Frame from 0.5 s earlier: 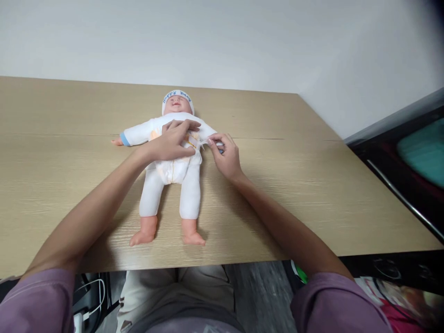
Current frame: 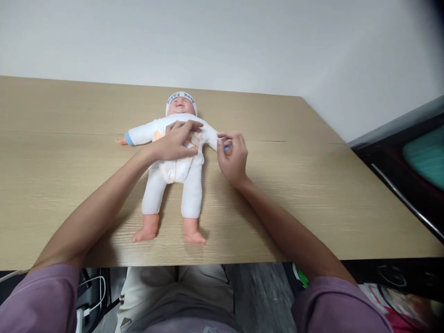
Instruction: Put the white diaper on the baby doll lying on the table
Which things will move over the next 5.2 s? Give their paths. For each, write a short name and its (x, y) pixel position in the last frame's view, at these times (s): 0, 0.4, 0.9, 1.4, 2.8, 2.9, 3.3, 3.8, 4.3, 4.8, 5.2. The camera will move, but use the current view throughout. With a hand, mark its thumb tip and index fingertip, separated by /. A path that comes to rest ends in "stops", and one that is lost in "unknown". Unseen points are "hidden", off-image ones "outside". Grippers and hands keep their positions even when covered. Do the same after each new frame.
left hand: (192, 152)/(202, 131) (172, 125)/(176, 116) (145, 161)/(133, 163) (150, 138)/(142, 148) (174, 187)/(163, 191) (173, 184)/(159, 185) (174, 179)/(160, 185) (172, 180)/(158, 176) (172, 182)/(161, 172) (169, 172)/(168, 169) (169, 169)/(170, 170)
right hand: (219, 140)/(216, 137) (205, 152)/(201, 135) (174, 145)/(168, 146) (159, 146)/(154, 136) (183, 198)/(181, 197) (185, 188)/(186, 187) (180, 185)/(183, 184) (180, 183)/(188, 173) (186, 179)/(193, 178) (182, 177)/(185, 177) (181, 175)/(187, 179)

